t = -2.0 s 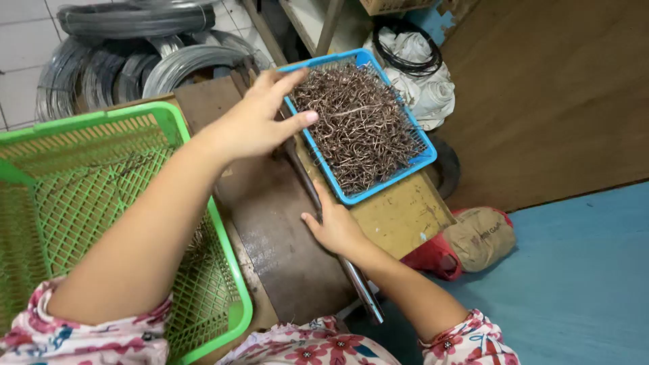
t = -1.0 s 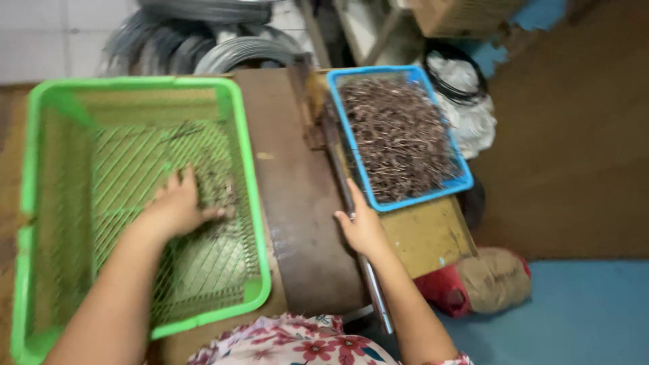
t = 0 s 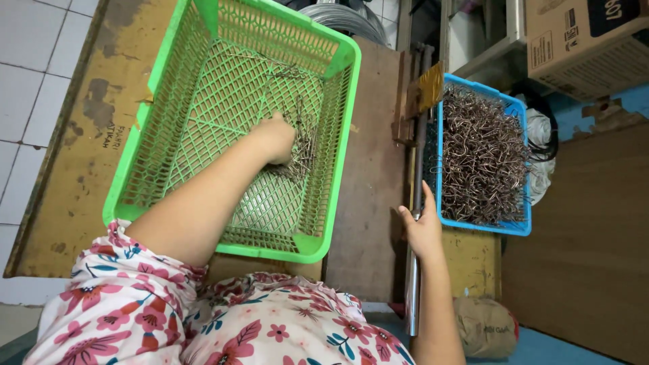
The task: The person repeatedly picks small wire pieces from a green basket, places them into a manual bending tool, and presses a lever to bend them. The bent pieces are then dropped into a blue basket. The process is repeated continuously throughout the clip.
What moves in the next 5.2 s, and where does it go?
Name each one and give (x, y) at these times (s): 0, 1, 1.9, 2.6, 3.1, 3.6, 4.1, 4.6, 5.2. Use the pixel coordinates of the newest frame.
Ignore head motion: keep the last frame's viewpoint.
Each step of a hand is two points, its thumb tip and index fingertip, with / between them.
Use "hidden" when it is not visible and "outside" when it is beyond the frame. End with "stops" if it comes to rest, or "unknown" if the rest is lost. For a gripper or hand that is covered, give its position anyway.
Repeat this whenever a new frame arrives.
small bunch of copper-colored wire pieces: hidden hidden hidden hidden hidden hidden hidden (303, 121) (346, 116)
left hand: (287, 162)/(284, 145) (260, 157)/(262, 129) (308, 97)/(309, 82) (308, 130)/(308, 123) (322, 112)/(315, 110) (300, 155)/(309, 146) (315, 119)/(316, 110) (312, 111)/(311, 101) (347, 124)/(351, 110)

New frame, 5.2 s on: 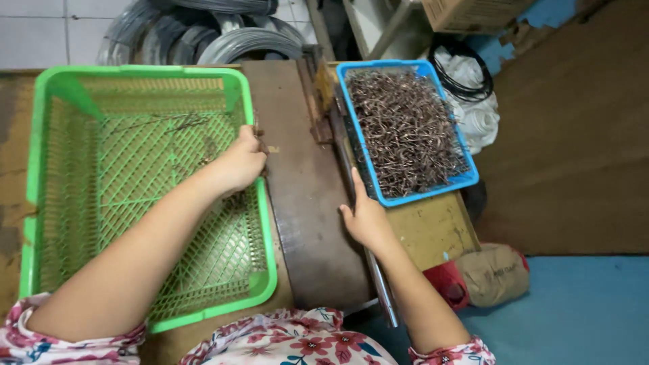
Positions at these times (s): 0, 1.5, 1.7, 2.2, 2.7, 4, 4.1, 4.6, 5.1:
long metal lever handle: (348, 184) (359, 172) (360, 171) (360, 171) (356, 175) (360, 184) (358, 181) stops
small bunch of copper-colored wire pieces: (261, 142) (302, 115) (305, 112) (316, 111) (317, 112) (323, 113) stops
left hand: (264, 150)/(264, 135) (295, 121)/(301, 115) (303, 113)/(310, 109) (310, 112)/(316, 107) (306, 112)/(303, 90) (397, 158)/(401, 121) (395, 160)/(401, 118) (395, 166)/(404, 124) (394, 168)/(403, 125)
right hand: (342, 210)/(354, 170) (359, 208)/(364, 165) (360, 206)/(372, 167) (356, 207)/(369, 168) (356, 205)/(365, 172) (356, 206)/(367, 178) (355, 205)/(364, 182) (356, 209)/(365, 188) (355, 209)/(363, 189)

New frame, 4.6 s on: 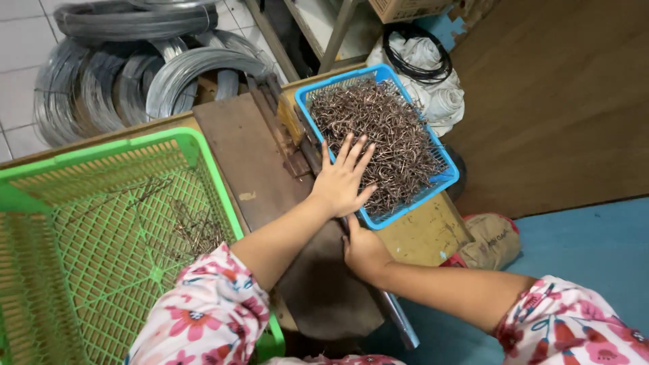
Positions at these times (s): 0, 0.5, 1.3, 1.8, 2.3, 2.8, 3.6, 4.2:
small bunch of copper-colored wire pieces: (290, 148) (290, 148) (279, 140) (287, 200) hidden hidden hidden hidden
left hand: (375, 188)/(375, 145) (374, 190)/(374, 147) (273, 144)/(275, 139) (285, 204)/(284, 200) (308, 100)/(288, 38) (229, 245)/(167, 213) (233, 263)/(216, 236) (217, 248)/(204, 223)
right hand: (346, 238)/(349, 213) (344, 239)/(348, 214) (345, 250)/(341, 204) (348, 251)/(342, 205) (338, 247)/(336, 206) (335, 248)/(339, 203) (340, 240)/(342, 198) (339, 240)/(341, 198)

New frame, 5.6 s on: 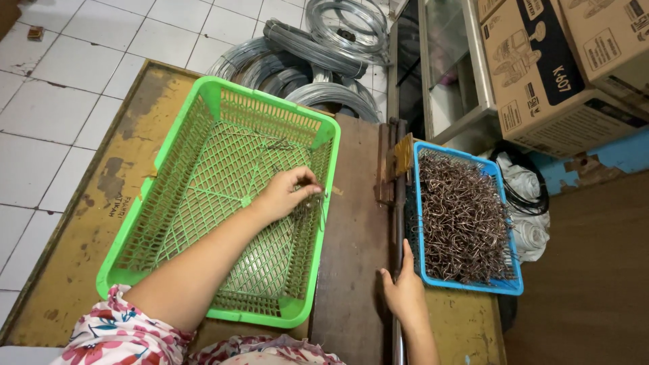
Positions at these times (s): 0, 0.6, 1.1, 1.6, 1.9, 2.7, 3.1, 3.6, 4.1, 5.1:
long metal lever handle: (400, 243) (400, 243) (400, 243) (399, 244) (399, 246) (399, 245) (399, 245) (400, 247) (398, 252) (416, 243)
small bunch of copper-colored wire pieces: hidden hidden hidden hidden hidden hidden (295, 206) (278, 204) (266, 207) (369, 170)
left hand: (319, 190)/(319, 189) (310, 226)/(313, 191) (313, 195)/(318, 181) (303, 160)/(301, 140) (305, 173)/(307, 163) (299, 187)/(286, 166) (295, 216)/(294, 202) (274, 198)/(267, 203) (257, 205)/(256, 202) (358, 170)/(357, 168)
right hand: (385, 272)/(408, 241) (385, 271)/(408, 241) (385, 271)/(409, 240) (384, 271)/(408, 240) (384, 271)/(407, 241) (383, 272)/(405, 240) (383, 271)/(405, 240) (382, 274)/(406, 241) (384, 275)/(406, 243) (404, 279)/(424, 243)

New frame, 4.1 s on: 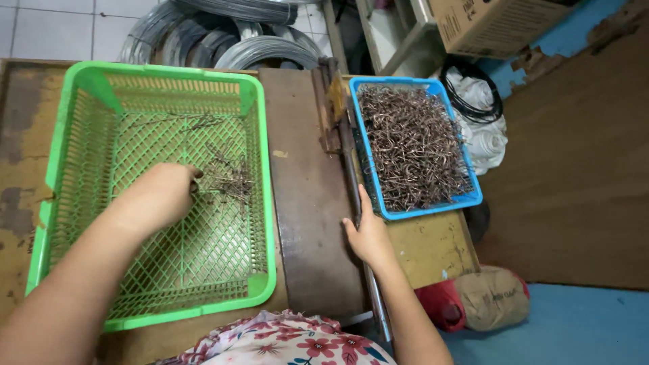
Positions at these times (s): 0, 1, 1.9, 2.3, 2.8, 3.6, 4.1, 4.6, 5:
long metal lever handle: (355, 197) (366, 184) (364, 179) (362, 179) (361, 177) (362, 191) stops
small bunch of copper-colored wire pieces: (206, 190) (314, 121) (324, 119) stops
left hand: (192, 191)/(192, 188) (300, 124)/(299, 122) (315, 120)/(321, 114) (320, 121)/(326, 117) (322, 121)/(327, 117) (408, 180)/(408, 152) (405, 181)/(409, 155) (402, 189)/(413, 158) (402, 189)/(413, 156)
right hand: (346, 223)/(361, 186) (361, 222)/(374, 181) (358, 219)/(370, 178) (356, 216)/(367, 178) (356, 214)/(368, 176) (353, 215)/(369, 204) (356, 217)/(371, 201) (357, 220)/(367, 211) (355, 223)/(365, 211)

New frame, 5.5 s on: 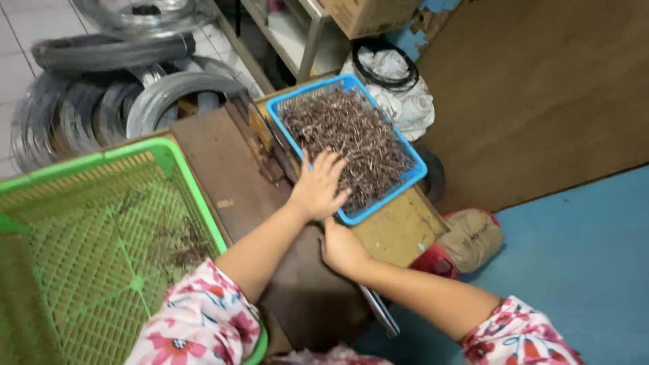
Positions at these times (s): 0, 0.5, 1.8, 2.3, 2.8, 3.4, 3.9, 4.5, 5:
left hand: (350, 192)/(347, 159) (261, 159)/(240, 136) (318, 113)/(295, 64) (229, 226)/(168, 188) (185, 289)/(137, 254) (195, 264)/(185, 238) (177, 259)/(178, 219) (175, 249)/(171, 211) (189, 242)/(186, 223)
right hand: (323, 237)/(326, 222) (320, 243)/(313, 205) (312, 246)/(317, 208) stops

